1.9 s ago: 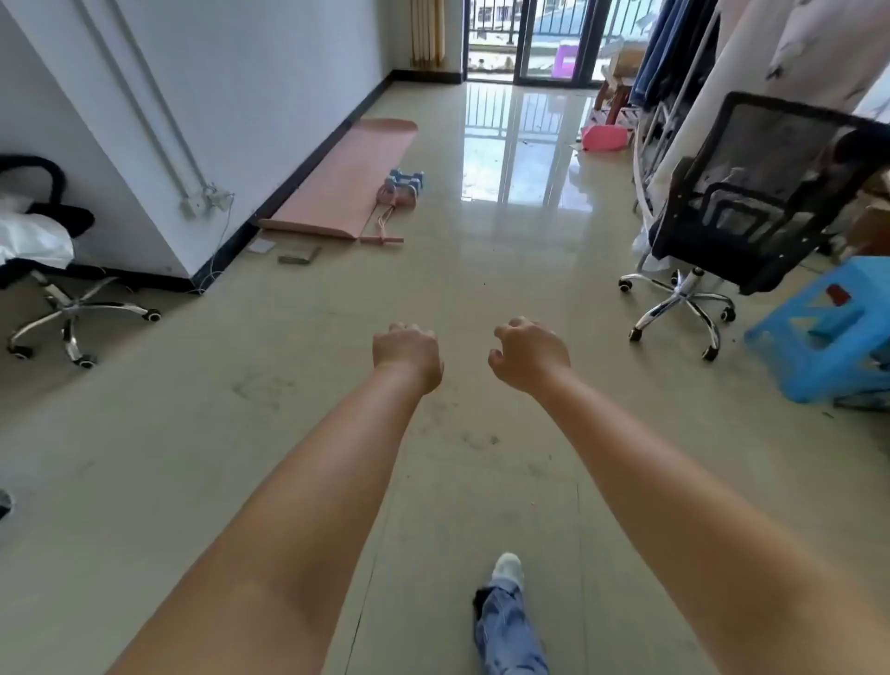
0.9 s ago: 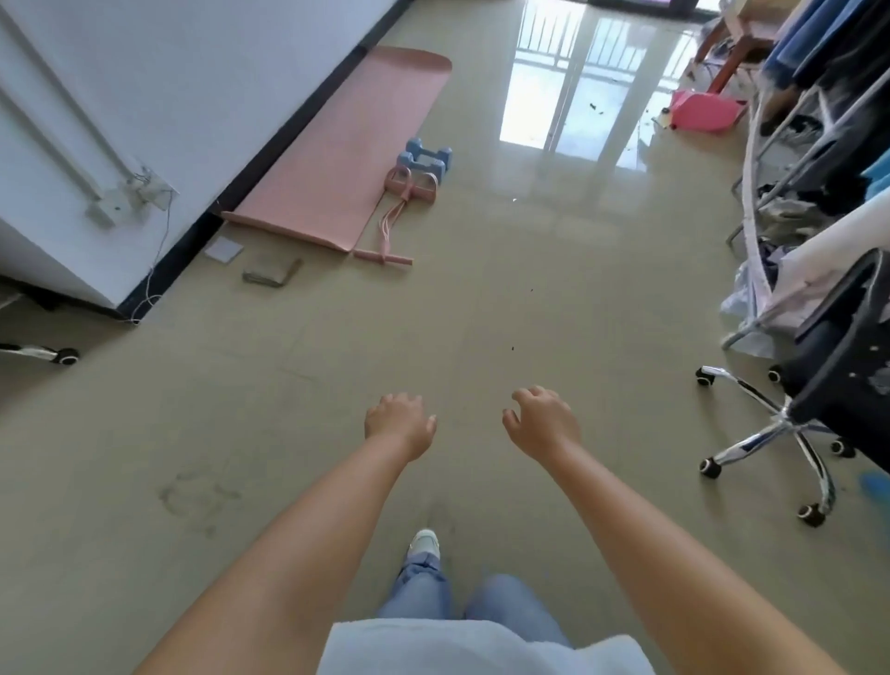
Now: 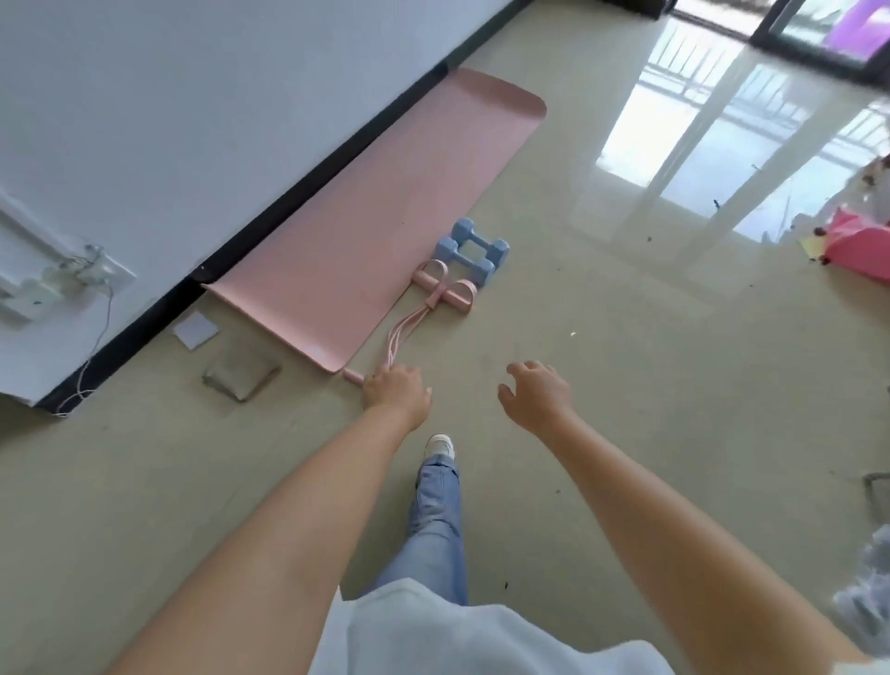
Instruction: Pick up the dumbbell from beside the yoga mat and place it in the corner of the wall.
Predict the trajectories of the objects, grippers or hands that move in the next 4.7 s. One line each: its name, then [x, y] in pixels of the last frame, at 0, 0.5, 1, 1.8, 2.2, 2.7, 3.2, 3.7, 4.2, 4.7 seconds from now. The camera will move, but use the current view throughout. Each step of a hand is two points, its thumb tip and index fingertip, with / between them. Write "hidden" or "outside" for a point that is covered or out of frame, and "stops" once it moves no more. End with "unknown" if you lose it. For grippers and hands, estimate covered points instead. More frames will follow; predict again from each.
blue dumbbell: [464, 260] [464, 260] [464, 260] [464, 260] [459, 264] [469, 256] [513, 180] [577, 112] [656, 42] outside
blue dumbbell: [480, 241] [480, 241] [480, 241] [480, 241] [475, 242] [496, 236] [546, 169] [642, 116] [718, 52] outside
left hand: [426, 385]/[411, 371] [459, 183]/[441, 188] [480, 140]/[464, 150] [483, 223]/[479, 234] [466, 262]/[459, 271] [472, 259]/[470, 254] [514, 184]/[513, 177] [577, 120]/[581, 110] [657, 48]/[658, 46] outside
right hand: [504, 382]/[510, 369] [540, 183]/[543, 187] [541, 114]/[542, 120] [509, 199]/[509, 206] [477, 247]/[475, 247] [492, 243]/[492, 236] [539, 176]/[539, 167] [633, 121]/[637, 111] [708, 58]/[713, 48] outside

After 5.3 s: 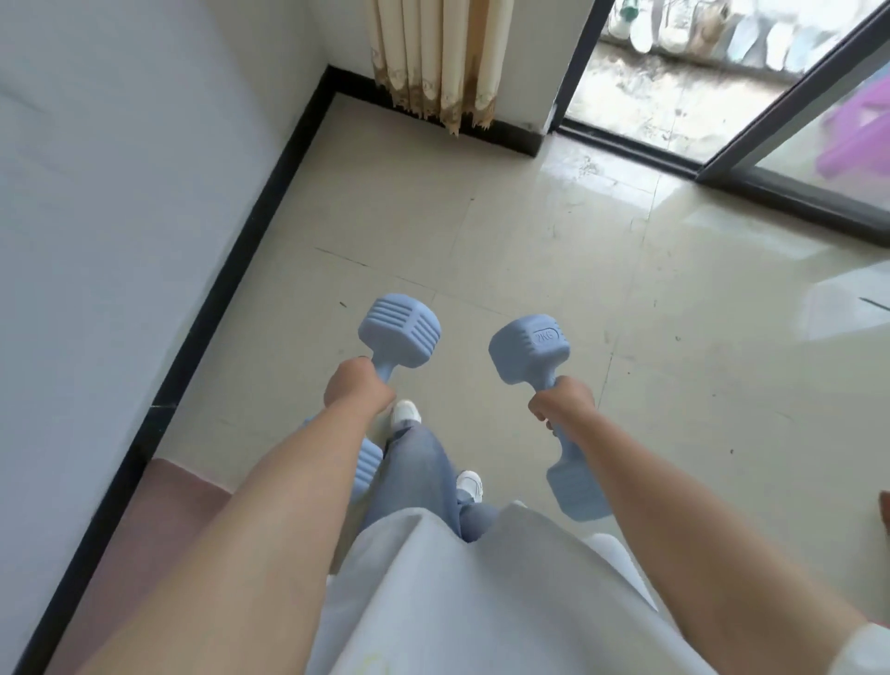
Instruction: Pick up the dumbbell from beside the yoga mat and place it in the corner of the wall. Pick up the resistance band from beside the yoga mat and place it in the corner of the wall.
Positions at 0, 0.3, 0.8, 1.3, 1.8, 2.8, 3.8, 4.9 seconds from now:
blue dumbbell: [371, 390] [385, 201] [427, 71] [448, 159] [448, 189] [452, 184] [495, 176] [504, 128]
blue dumbbell: [555, 412] [547, 220] [571, 100] [550, 158] [517, 176] [508, 152] stops
left hand: [378, 388]/[374, 391] [392, 198]/[385, 193] [436, 63]/[433, 68] [452, 154]/[454, 159] [450, 192]/[452, 193] [454, 184]/[456, 185] [492, 181]/[495, 182] [498, 123]/[500, 112]
right hand: [548, 411]/[548, 407] [545, 229]/[544, 219] [565, 111]/[565, 100] [547, 165]/[546, 156] [509, 181]/[509, 179] [502, 155]/[500, 147] [525, 179]/[532, 174] [514, 140]/[520, 131]

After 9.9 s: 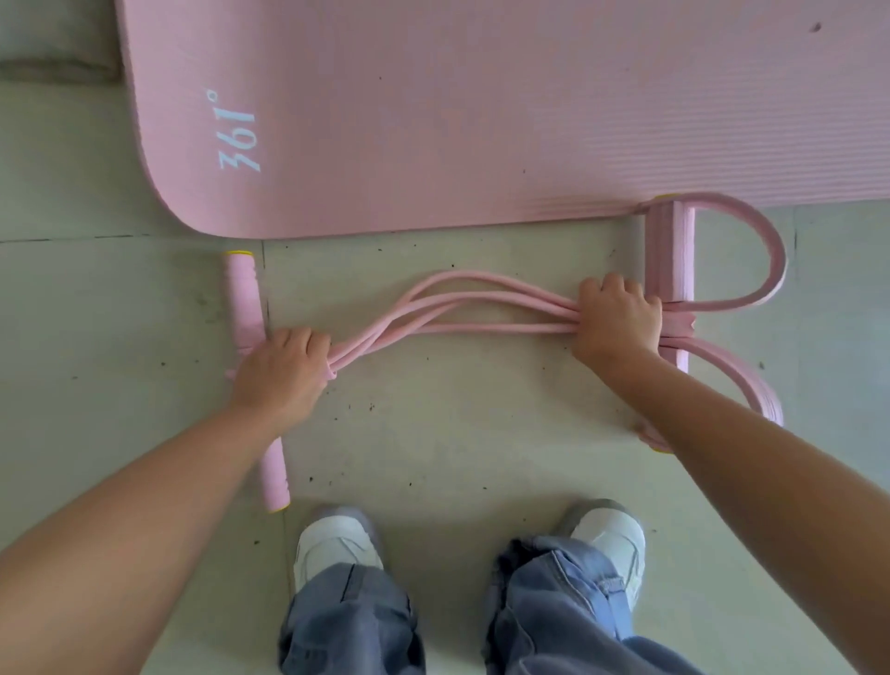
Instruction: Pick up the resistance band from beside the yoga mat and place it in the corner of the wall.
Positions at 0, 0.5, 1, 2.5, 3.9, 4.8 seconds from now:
pink pedal resistance band: [473, 302] [469, 285] [617, 196] hidden hidden hidden
left hand: [294, 443]/[298, 397] [344, 346]/[335, 323] [385, 274]/[359, 251] unknown
right hand: [597, 329]/[594, 296] [605, 332]/[599, 303] [820, 360]/[818, 314] unknown

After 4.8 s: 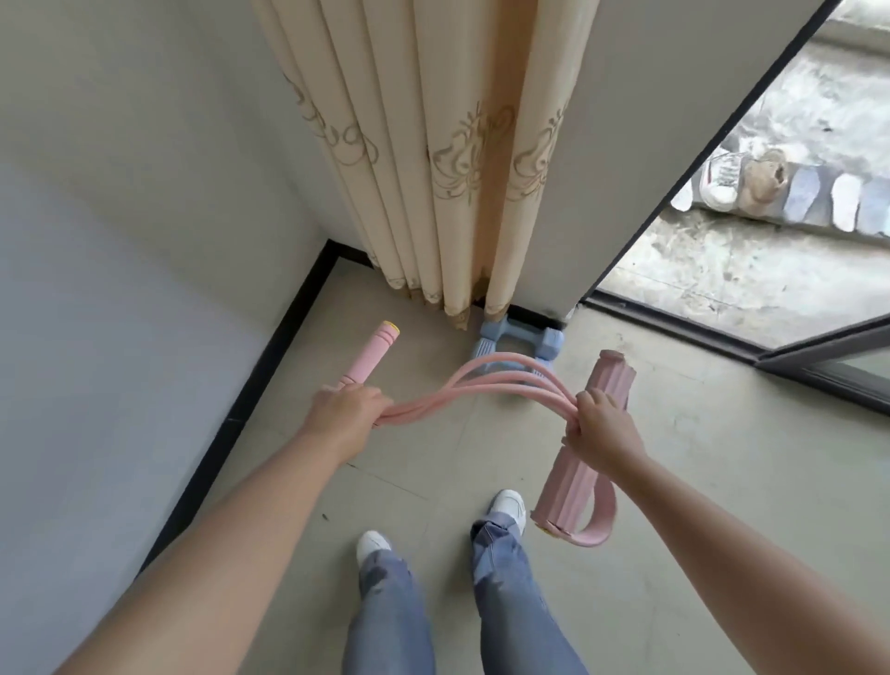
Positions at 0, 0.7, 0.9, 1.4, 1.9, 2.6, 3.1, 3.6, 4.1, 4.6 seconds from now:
pink pedal resistance band: [487, 376] [436, 378] [450, 375] [467, 381] [459, 379] [456, 384] [454, 378] [445, 344] [444, 334] [441, 344]
left hand: [351, 403]/[382, 400] [384, 376]/[389, 381] [407, 355]/[409, 357] [447, 342]/[454, 337] [443, 342]/[442, 327] [422, 453]/[417, 439] [390, 430]/[399, 408] [397, 355]/[404, 344] [399, 349]/[403, 339] [397, 358]/[405, 344]
right hand: [573, 424]/[579, 408] [462, 410]/[468, 404] [474, 421]/[477, 416] [465, 422]/[468, 422] [447, 424]/[452, 423] [448, 451]/[456, 435] [441, 418]/[448, 408] [445, 375]/[444, 360] [445, 363]/[442, 361] [442, 376]/[442, 359]

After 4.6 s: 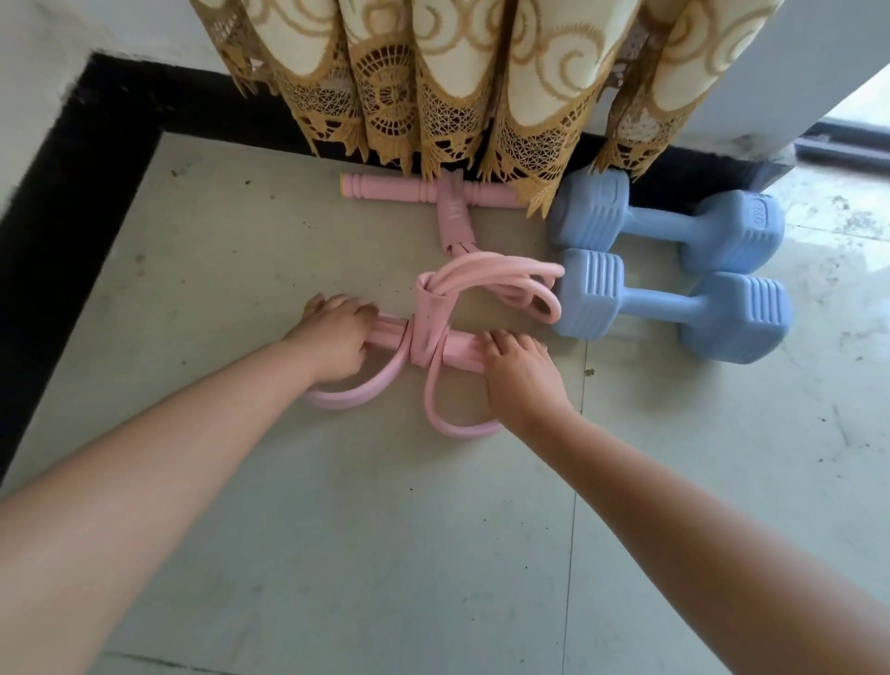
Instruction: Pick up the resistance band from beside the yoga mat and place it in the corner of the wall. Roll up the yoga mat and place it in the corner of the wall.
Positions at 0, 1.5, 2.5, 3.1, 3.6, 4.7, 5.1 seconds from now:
pink pedal resistance band: [466, 281] [463, 273] [391, 308] stops
left hand: [361, 339]/[373, 302] [380, 317]/[373, 302] unknown
right hand: [494, 361]/[479, 319] [529, 362]/[514, 337] unknown

